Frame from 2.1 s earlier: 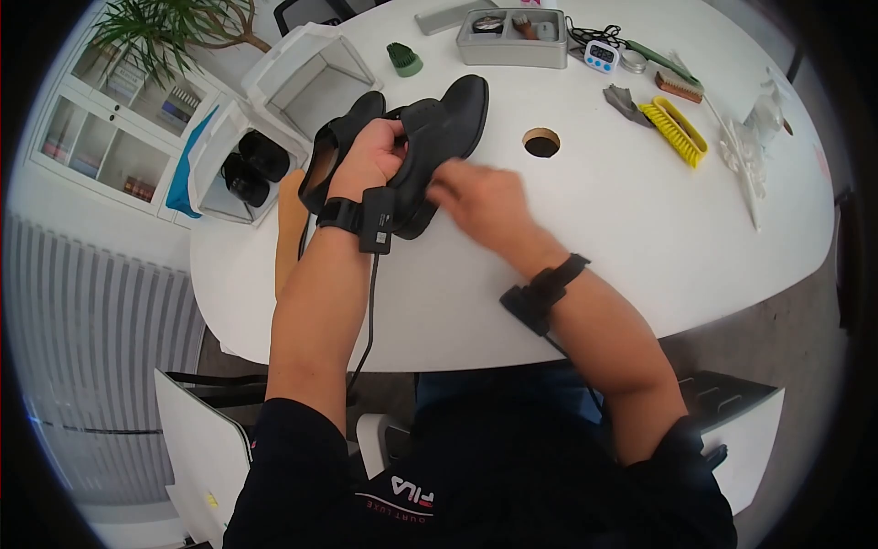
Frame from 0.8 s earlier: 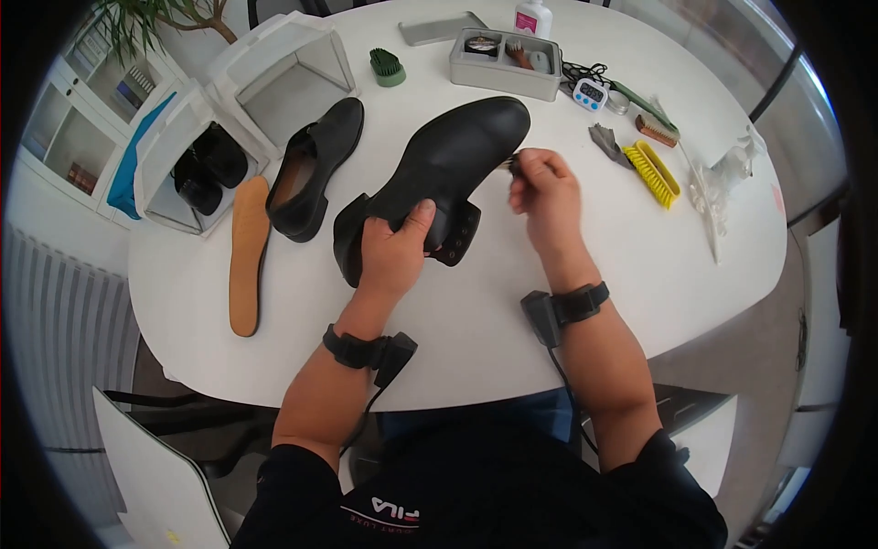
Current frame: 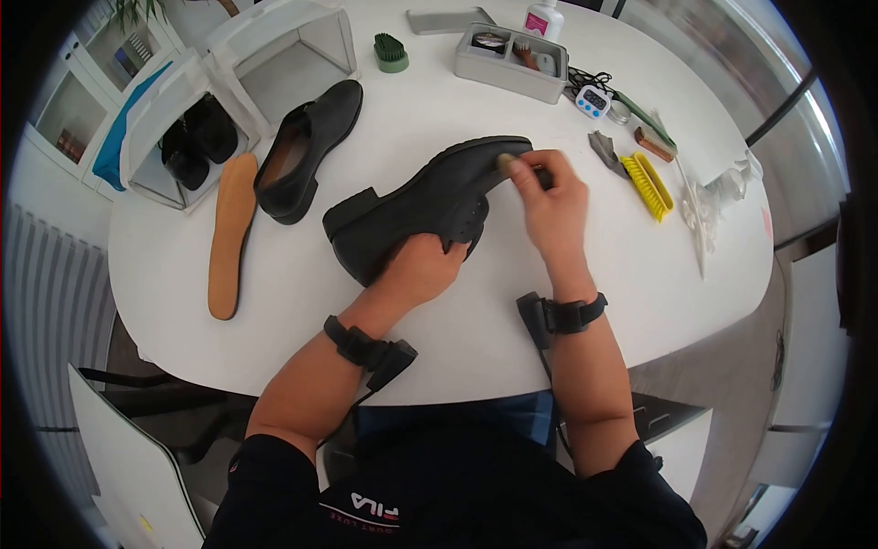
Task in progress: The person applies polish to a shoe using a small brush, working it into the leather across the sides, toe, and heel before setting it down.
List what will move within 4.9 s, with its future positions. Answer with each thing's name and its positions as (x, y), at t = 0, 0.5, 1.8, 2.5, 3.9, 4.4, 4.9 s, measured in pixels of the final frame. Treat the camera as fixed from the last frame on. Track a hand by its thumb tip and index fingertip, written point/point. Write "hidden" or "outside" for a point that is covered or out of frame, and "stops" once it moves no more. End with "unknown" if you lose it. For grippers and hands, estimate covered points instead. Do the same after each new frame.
black leather shoe: (423, 203) (425, 209) (395, 228) (450, 193) (412, 177) stops
small polish brush: (524, 169) (529, 168) (385, 197) hidden (479, 188) (459, 219) (435, 231)
left hand: (467, 237)/(460, 229) (477, 243)/(451, 261) (472, 227)/(479, 212) (464, 241)/(459, 243) (415, 187)/(432, 191) (413, 187)/(419, 184) (401, 179)/(414, 169)
right hand: (505, 169)/(517, 164) (516, 162)/(529, 159) (374, 197)/(391, 195) (321, 253)/(331, 245) (459, 183)/(473, 179) (447, 210)/(460, 203) (428, 234)/(436, 227)

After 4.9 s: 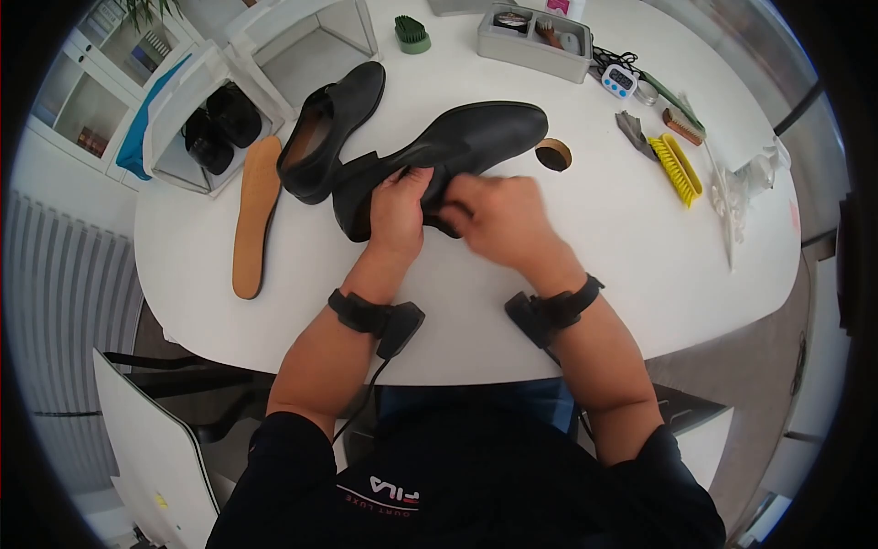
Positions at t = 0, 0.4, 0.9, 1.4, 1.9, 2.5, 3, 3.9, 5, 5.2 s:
black leather shoe: (436, 154) (434, 155) (429, 155) (431, 164) (427, 162) (435, 157) (430, 153) (431, 160) (443, 210) (456, 209)
small polish brush: (457, 209) (484, 182) (487, 172) (464, 196) (504, 163) (492, 175) (523, 156) (509, 148) (463, 186) (472, 171)
left hand: (422, 156)/(436, 146) (427, 158)/(439, 147) (435, 173)/(453, 167) (455, 189)/(459, 175) (457, 190)/(450, 191) (450, 185)/(452, 171) (437, 177)/(436, 168) (451, 187)/(449, 177) (504, 232)/(490, 248) (496, 248)/(498, 250)
right hand: (451, 211)/(458, 204) (475, 185)/(485, 177) (467, 171)/(481, 163) (438, 192)/(450, 177) (479, 161)/(489, 155) (469, 175)/(484, 166) (501, 149)/(515, 143) (494, 147)/(509, 141) (441, 178)/(456, 178) (455, 164)/(471, 169)

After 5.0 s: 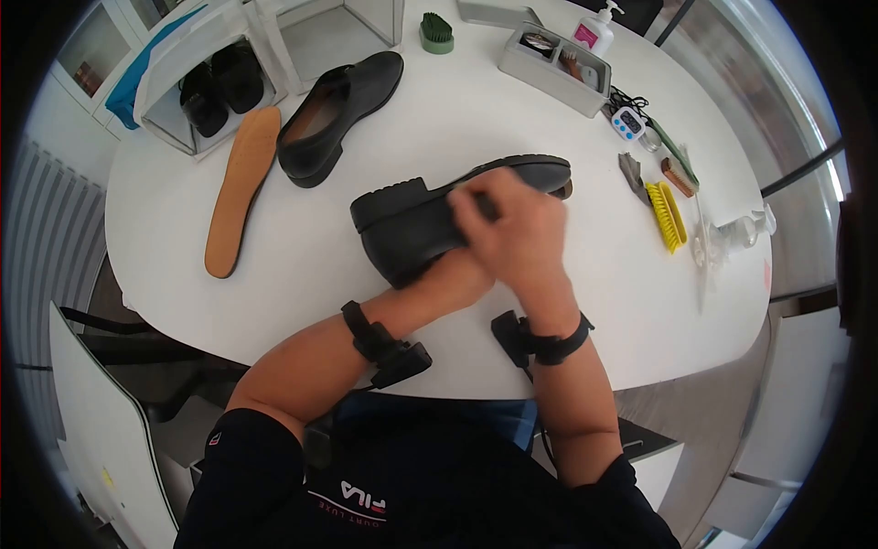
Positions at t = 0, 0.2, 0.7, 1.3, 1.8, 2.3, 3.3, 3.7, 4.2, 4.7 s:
black leather shoe: (442, 220) (453, 220) (454, 213) (454, 215) (433, 221) (447, 206) (449, 206) (450, 206) (450, 207) (448, 188)
small polish brush: (481, 203) (491, 189) (365, 217) (419, 187) (422, 203) (385, 203) (533, 182) (540, 180) (553, 177) (527, 190)
left hand: (500, 252)/(482, 265) (488, 266)/(489, 267) (516, 257)/(520, 245) (520, 253)/(525, 244) (510, 242)/(515, 228) (451, 272)/(459, 257) (480, 244)/(471, 249) (487, 235)/(470, 253) (496, 241)/(481, 245) (485, 197)/(488, 209)
right hand: (461, 190)/(477, 194) (475, 179)/(491, 187) (355, 229)/(367, 215) (397, 192)/(415, 187) (400, 208)/(412, 204) (371, 201)/(385, 195) (517, 179)/(531, 173) (529, 175)/(538, 174) (546, 167)/(552, 172) (514, 183)/(526, 180)

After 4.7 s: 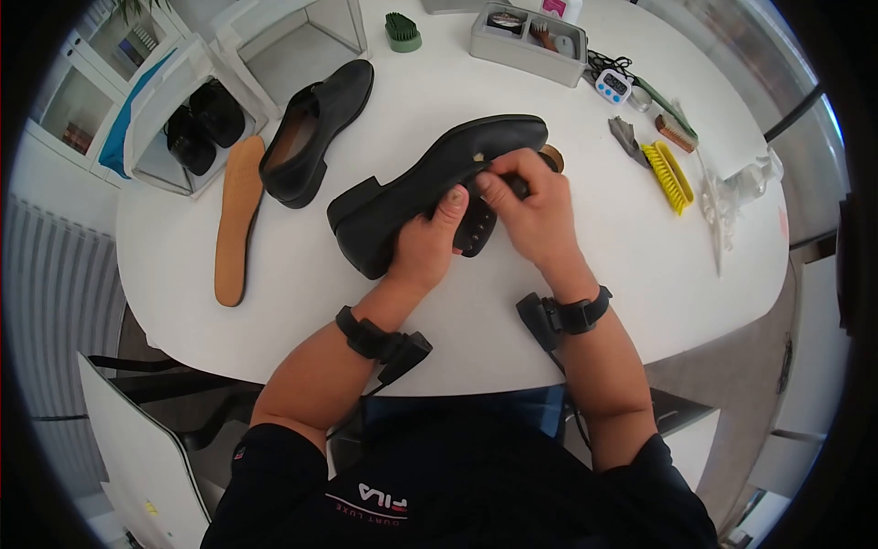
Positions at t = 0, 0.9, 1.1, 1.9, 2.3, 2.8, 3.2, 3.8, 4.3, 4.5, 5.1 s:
black leather shoe: (425, 185) (439, 172) (437, 171) (424, 184) (421, 186) (420, 194) (426, 201) (424, 198) (424, 199) (420, 186) (430, 163)
small polish brush: (503, 174) (498, 193) (470, 214) (481, 224) (476, 209) (499, 172) (491, 175) (515, 150) (513, 149) (542, 139) (511, 161)
left hand: (461, 188)/(472, 199) (411, 165)/(456, 177) (408, 165)/(450, 171) (450, 214)/(445, 209) (461, 204)/(460, 191) (469, 202)/(468, 196) (479, 215)/(473, 207) (478, 219)/(475, 203) (483, 221)/(464, 208) (460, 216)/(447, 222) (424, 153)/(414, 156)
right hand: (488, 170)/(502, 164) (477, 197)/(490, 189) (457, 210)/(473, 203) (461, 233)/(470, 226) (455, 209)/(471, 206) (480, 165)/(495, 166) (466, 174)/(480, 171) (498, 147)/(511, 142) (496, 144)/(508, 141) (532, 127)/(538, 131) (491, 157)/(497, 165)

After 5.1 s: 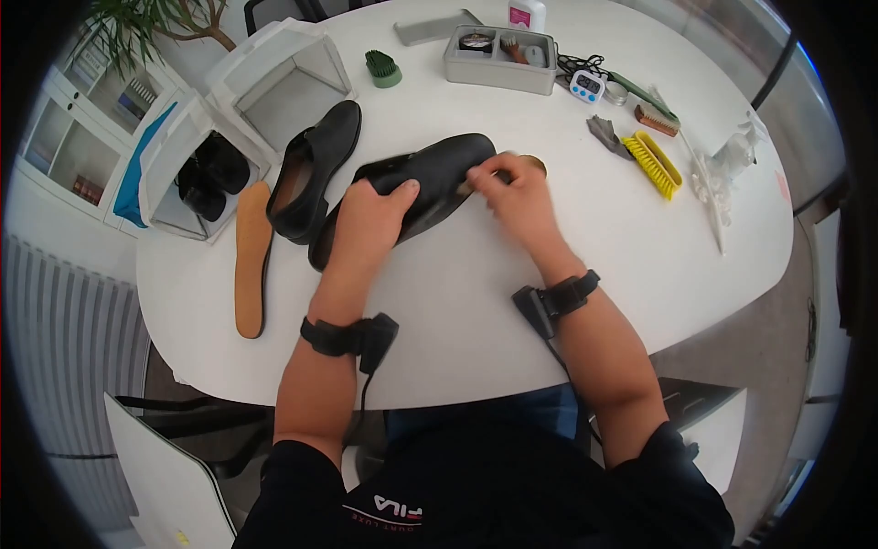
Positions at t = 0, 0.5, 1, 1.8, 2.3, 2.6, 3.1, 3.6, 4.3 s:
black leather shoe: (416, 189) (399, 194) (447, 179) (430, 183) (433, 186) (439, 185) (432, 179) (440, 181) (436, 172)
small polish brush: (490, 177) (470, 179) (511, 164) (445, 218) (462, 194) (460, 195) (442, 209) (455, 209) (450, 205)
left hand: (408, 182)/(402, 185) (348, 250)/(332, 230) (430, 249)/(384, 163) (385, 215)/(375, 184) (404, 224)/(387, 184) (421, 236)/(400, 187) (417, 224)/(382, 177) (427, 269)/(408, 198) (424, 256)/(400, 190)
right hand: (470, 176)/(478, 182) (457, 183)/(468, 176) (494, 165)/(502, 166) (432, 222)/(445, 210) (443, 201)/(454, 190) (445, 195)/(456, 185) (424, 217)/(435, 207) (439, 214)/(448, 207) (433, 211)/(445, 202)

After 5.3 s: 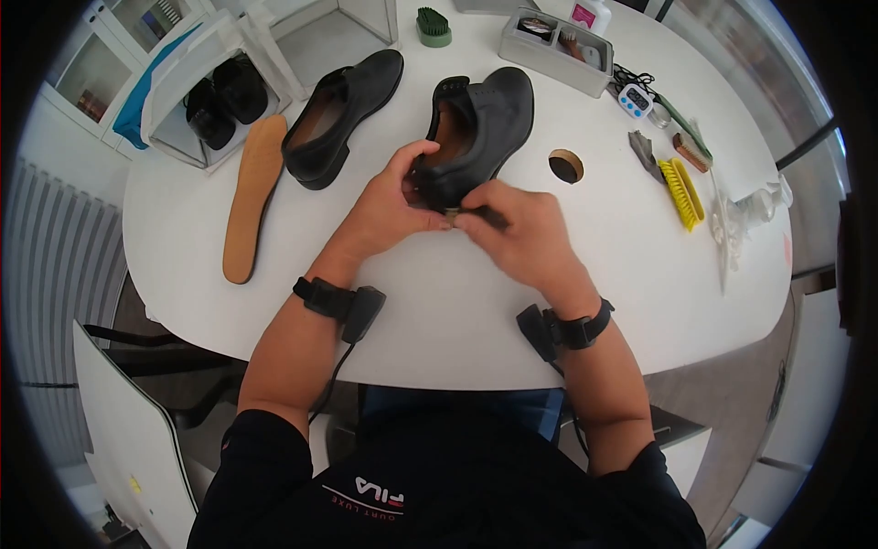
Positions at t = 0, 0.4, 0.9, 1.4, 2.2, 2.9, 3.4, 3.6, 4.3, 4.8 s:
black leather shoe: (472, 137) (466, 140) (469, 150) (494, 205) (489, 154) (489, 164) (496, 186) (497, 188) (499, 181) (493, 178)
small polish brush: (477, 215) (536, 173) (516, 168) (559, 215) (587, 158) (595, 163) (597, 161) (603, 167) (611, 165) (607, 155)
left hand: (451, 226)/(438, 148) (455, 224)/(458, 162) (448, 201)/(454, 156) (464, 243)/(467, 154) (443, 225)/(417, 148) (436, 230)/(424, 157) (424, 231)/(439, 167) (424, 229)/(445, 169) (434, 236)/(444, 172) (437, 225)/(429, 165)
right hand: (465, 214)/(480, 204) (518, 166)/(531, 167) (505, 174)/(519, 162) (541, 218)/(546, 213) (583, 139)/(581, 155) (588, 140)/(588, 154) (601, 141)/(599, 154) (590, 155)/(594, 168) (605, 142)/(606, 159) (597, 140)/(598, 149)

